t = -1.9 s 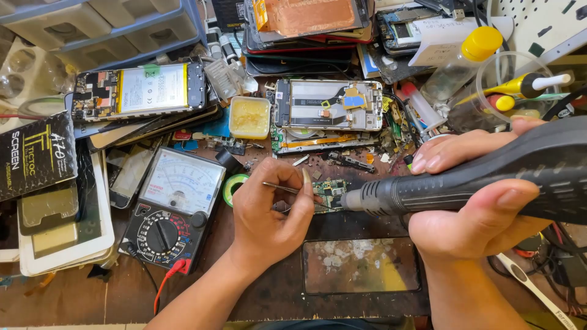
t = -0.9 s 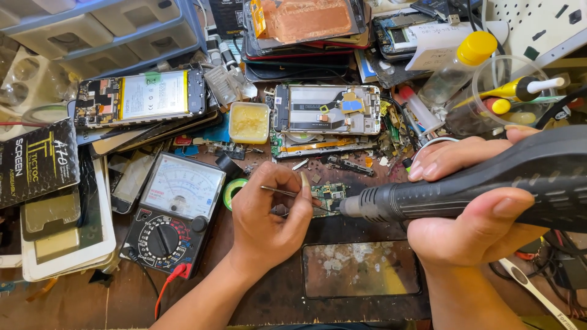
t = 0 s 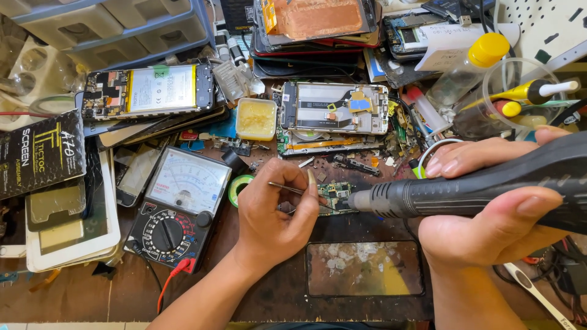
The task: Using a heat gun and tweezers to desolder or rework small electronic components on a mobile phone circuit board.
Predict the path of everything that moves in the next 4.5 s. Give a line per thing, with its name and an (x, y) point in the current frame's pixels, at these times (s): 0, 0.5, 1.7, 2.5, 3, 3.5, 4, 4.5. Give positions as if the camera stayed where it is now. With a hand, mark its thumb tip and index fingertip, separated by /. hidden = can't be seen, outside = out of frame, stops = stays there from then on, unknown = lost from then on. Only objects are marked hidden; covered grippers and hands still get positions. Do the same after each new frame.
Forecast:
right hand: (542, 188)/(536, 144) (540, 189)/(541, 147) (524, 190)/(525, 156) (538, 184)/(540, 153) (533, 194)/(513, 155) (533, 186)/(541, 151) (531, 189)/(536, 147) (536, 186)/(538, 147)

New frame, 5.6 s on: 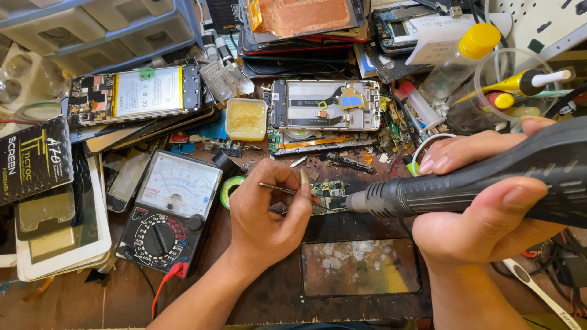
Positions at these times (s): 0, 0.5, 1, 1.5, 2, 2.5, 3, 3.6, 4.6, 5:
black heat gun: (488, 178) (484, 179) (480, 180) (479, 182) (483, 178) (482, 178) (479, 181) (483, 176) (474, 182) (474, 177)
right hand: (524, 179)/(525, 144) (516, 183)/(519, 142) (510, 192)/(513, 139) (506, 190)/(507, 144) (515, 181)/(524, 149) (513, 184)/(521, 142) (503, 194)/(502, 135) (515, 178)/(527, 147) (496, 192)/(452, 163) (501, 186)/(451, 160)

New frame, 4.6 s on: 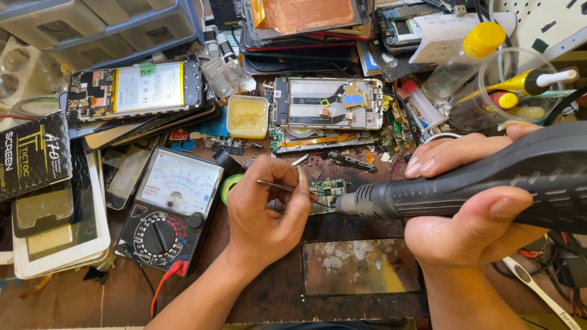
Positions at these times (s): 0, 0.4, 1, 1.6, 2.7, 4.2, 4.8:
right hand: (504, 192)/(457, 163) (510, 186)/(456, 159) (525, 182)/(520, 149) (512, 187)/(512, 141) (518, 181)/(526, 148) (522, 185)/(525, 138) (520, 185)/(527, 146)

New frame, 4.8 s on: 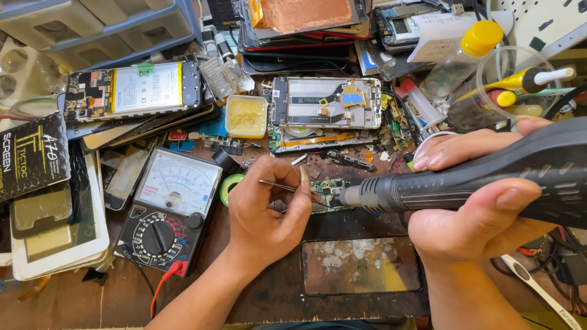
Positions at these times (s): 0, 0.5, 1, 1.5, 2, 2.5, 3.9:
right hand: (517, 183)/(524, 143) (512, 189)/(510, 134) (500, 192)/(493, 153) (508, 185)/(497, 148) (511, 181)/(520, 145) (517, 181)/(518, 144) (518, 188)/(461, 165)

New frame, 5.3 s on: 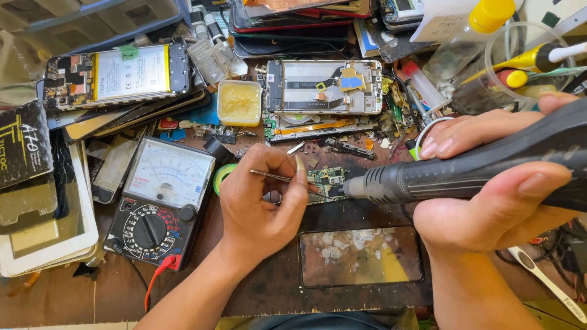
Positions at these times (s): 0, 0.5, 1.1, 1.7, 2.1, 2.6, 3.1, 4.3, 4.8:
black heat gun: (493, 165) (482, 163) (483, 162) (484, 165) (490, 165) (489, 164) (493, 161) (492, 159) (486, 161)
right hand: (544, 168)/(514, 125) (539, 165)/(522, 109) (539, 164)/(510, 112) (531, 170)/(510, 131) (536, 172)/(516, 122) (540, 170)/(519, 118) (553, 161)/(532, 110) (554, 157)/(520, 106) (537, 163)/(527, 110)

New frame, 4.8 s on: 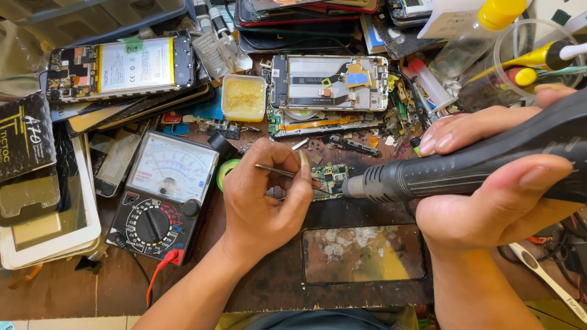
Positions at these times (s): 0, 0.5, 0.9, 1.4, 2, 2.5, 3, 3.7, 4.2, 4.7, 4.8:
black heat gun: (493, 159) (494, 157) (494, 158) (494, 157) (495, 157) (497, 153) (495, 154) (518, 148) (507, 151) (510, 149) (505, 150)
right hand: (546, 160)/(535, 108) (546, 160)/(532, 114) (549, 161)/(540, 107) (549, 159)/(515, 126) (549, 158)/(531, 127) (558, 156)/(547, 92) (553, 154)/(524, 111) (571, 150)/(555, 116) (559, 151)/(545, 109) (573, 149)/(560, 103) (561, 154)/(542, 100)

